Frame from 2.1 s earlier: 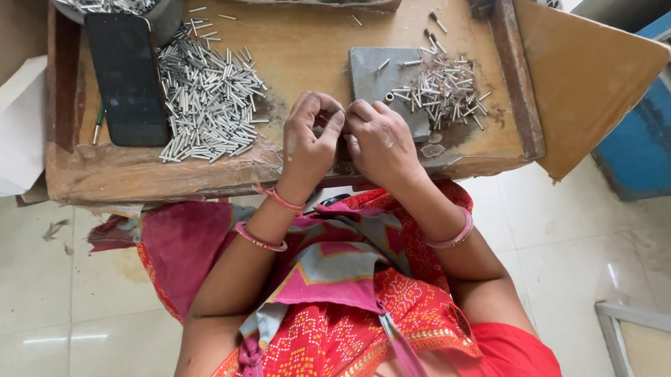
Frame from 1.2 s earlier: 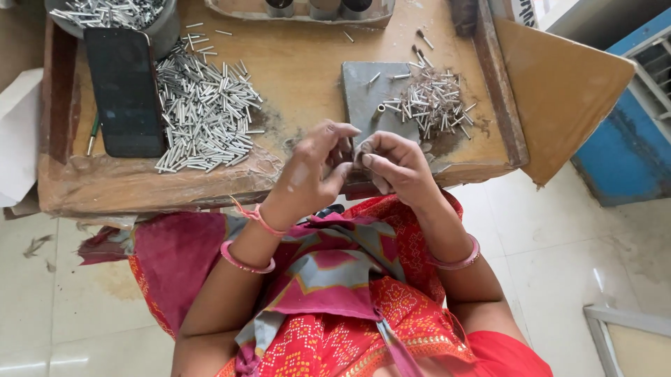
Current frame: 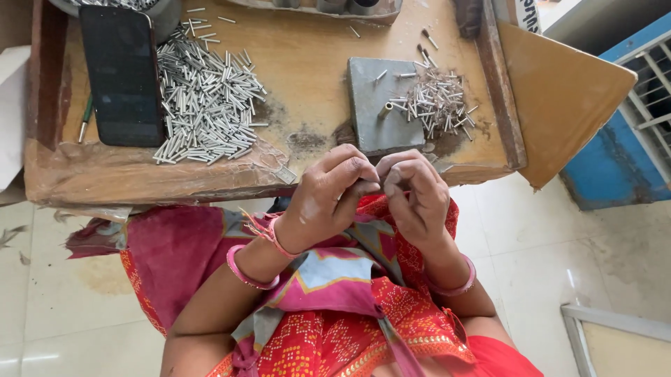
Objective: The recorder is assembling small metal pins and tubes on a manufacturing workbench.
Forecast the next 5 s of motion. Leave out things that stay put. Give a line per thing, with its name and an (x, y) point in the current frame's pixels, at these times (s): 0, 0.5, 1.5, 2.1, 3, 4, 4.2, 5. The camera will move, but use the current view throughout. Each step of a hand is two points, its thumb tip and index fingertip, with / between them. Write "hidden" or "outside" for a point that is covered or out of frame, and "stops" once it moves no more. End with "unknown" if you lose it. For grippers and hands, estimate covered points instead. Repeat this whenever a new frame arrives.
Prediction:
small silver metal tube: hidden hidden hidden hidden (379, 186) (378, 193) (379, 196) (381, 201)
left hand: (364, 179)/(367, 174) (327, 140)/(322, 140) (270, 124)/(276, 115) (358, 170)/(365, 157) (368, 194)/(379, 193) (374, 198)/(366, 193) (375, 201)/(366, 196) (376, 204)/(368, 201)
right hand: (393, 181)/(393, 179) (346, 161)/(346, 142) (361, 170)/(366, 165) (381, 163)/(374, 163) (400, 195)/(401, 190) (387, 196)/(391, 194) (387, 199)/(389, 195) (388, 204)/(392, 195)

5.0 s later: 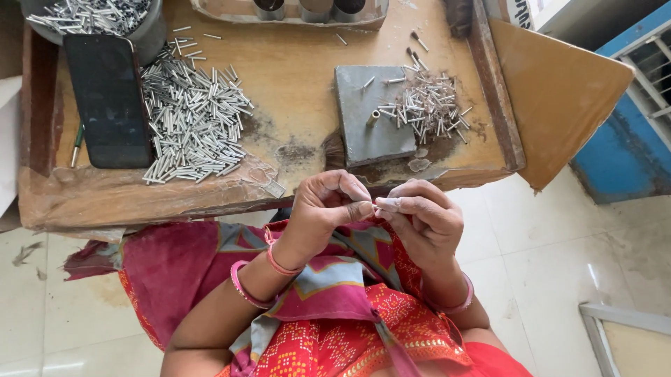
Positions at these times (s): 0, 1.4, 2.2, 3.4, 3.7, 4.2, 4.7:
small silver metal tube: (374, 205) (366, 185) stops
left hand: (369, 209)/(362, 206) (367, 195)/(359, 193) (367, 192)/(359, 192) (364, 194)/(359, 195) stops
right hand: (381, 208)/(385, 200) (370, 190)/(373, 181) (371, 190)/(377, 184) (369, 196)/(373, 188) stops

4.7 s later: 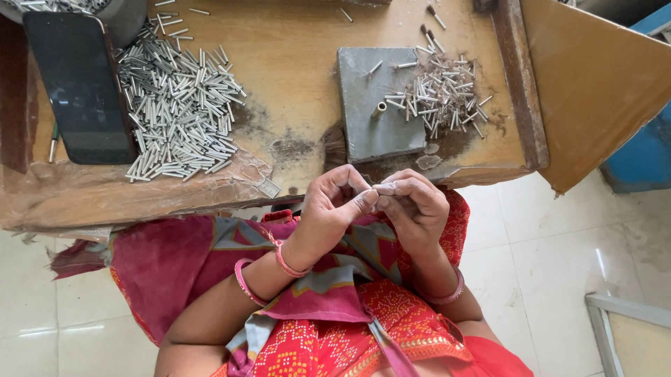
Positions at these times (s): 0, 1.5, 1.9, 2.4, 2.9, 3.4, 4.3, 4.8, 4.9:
small silver metal tube: (374, 187) (376, 191) (373, 195) (373, 196) (382, 194) (384, 189) (385, 196) (375, 189) (368, 180)
left hand: (374, 194)/(366, 199) (380, 197)/(370, 201) (379, 201)/(371, 204) (378, 201)/(370, 205) (378, 198)/(372, 198) (377, 189)/(369, 197) (381, 195)/(367, 201) (376, 193)/(364, 191) (368, 186)/(355, 187)

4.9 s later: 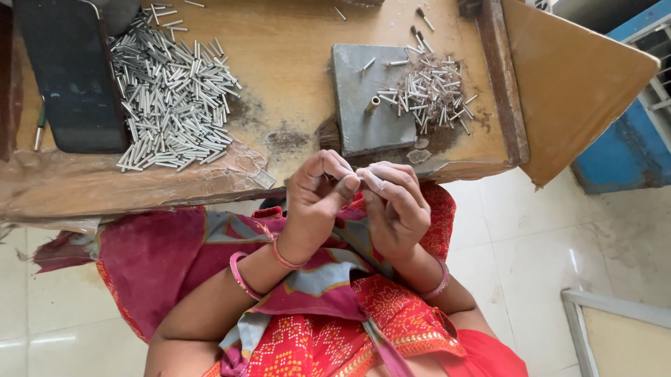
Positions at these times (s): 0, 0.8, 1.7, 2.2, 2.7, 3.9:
bundle of brown bristles: (328, 134) (333, 137) (321, 144) (319, 147) (313, 134) hidden
small tuft of brown bristles: hidden hidden hidden (335, 146) (351, 162) (343, 177)
left hand: (359, 181)/(346, 183) (332, 125)/(335, 117) (321, 148)/(322, 131) (324, 147)/(320, 140) (320, 137)/(316, 121) (332, 155)/(336, 141)
right hand: (361, 185)/(367, 178) (389, 109)/(393, 102) (335, 146)/(335, 138) (354, 137)/(359, 134) (362, 158)/(369, 157) (350, 175)/(356, 171)

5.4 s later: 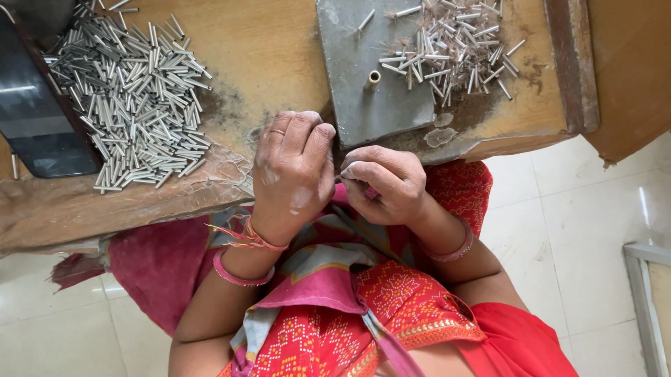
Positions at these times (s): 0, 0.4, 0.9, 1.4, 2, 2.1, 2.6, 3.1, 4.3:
small tuft of brown bristles: (339, 177) (339, 178) (339, 178) (339, 180) (342, 177) (342, 175) (362, 146) (364, 162) hidden
left hand: (326, 151)/(330, 130) (327, 150)/(330, 129) (328, 150)/(332, 129) (327, 150)/(331, 129) (327, 142)/(326, 131) (324, 132)/(316, 127) (354, 159)/(357, 142) (351, 167)/(353, 165) (196, 46)/(198, 33)
right hand: (348, 174)/(352, 169) (349, 174)/(351, 170) (348, 175)/(351, 171) (346, 177)/(350, 174) (352, 176)/(354, 172) (355, 171)/(359, 169) (371, 150)/(372, 143) (369, 179)/(361, 160) (357, 129)/(359, 125)

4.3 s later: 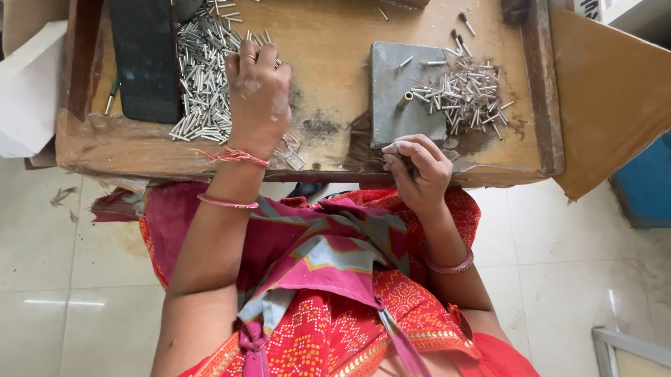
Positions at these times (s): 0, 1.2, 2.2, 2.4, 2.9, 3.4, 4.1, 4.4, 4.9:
small silver metal tube: hidden hidden (401, 171) (399, 171) (396, 170) (404, 181) stops
left hand: (278, 83)/(281, 76) (384, 168)/(392, 156) (394, 174)/(388, 168) (392, 174)/(386, 168) (391, 176)/(384, 171) (397, 179)/(392, 181) (398, 184)/(390, 183) (401, 186)/(391, 189) (398, 186)/(385, 187)
right hand: (387, 152)/(389, 148) (407, 158)/(400, 161) (418, 173)/(418, 169) (412, 174)/(413, 170) (405, 177)/(411, 172) (413, 179)/(415, 171) (406, 184)/(414, 180) (407, 186)/(414, 183) (402, 189)/(409, 187)

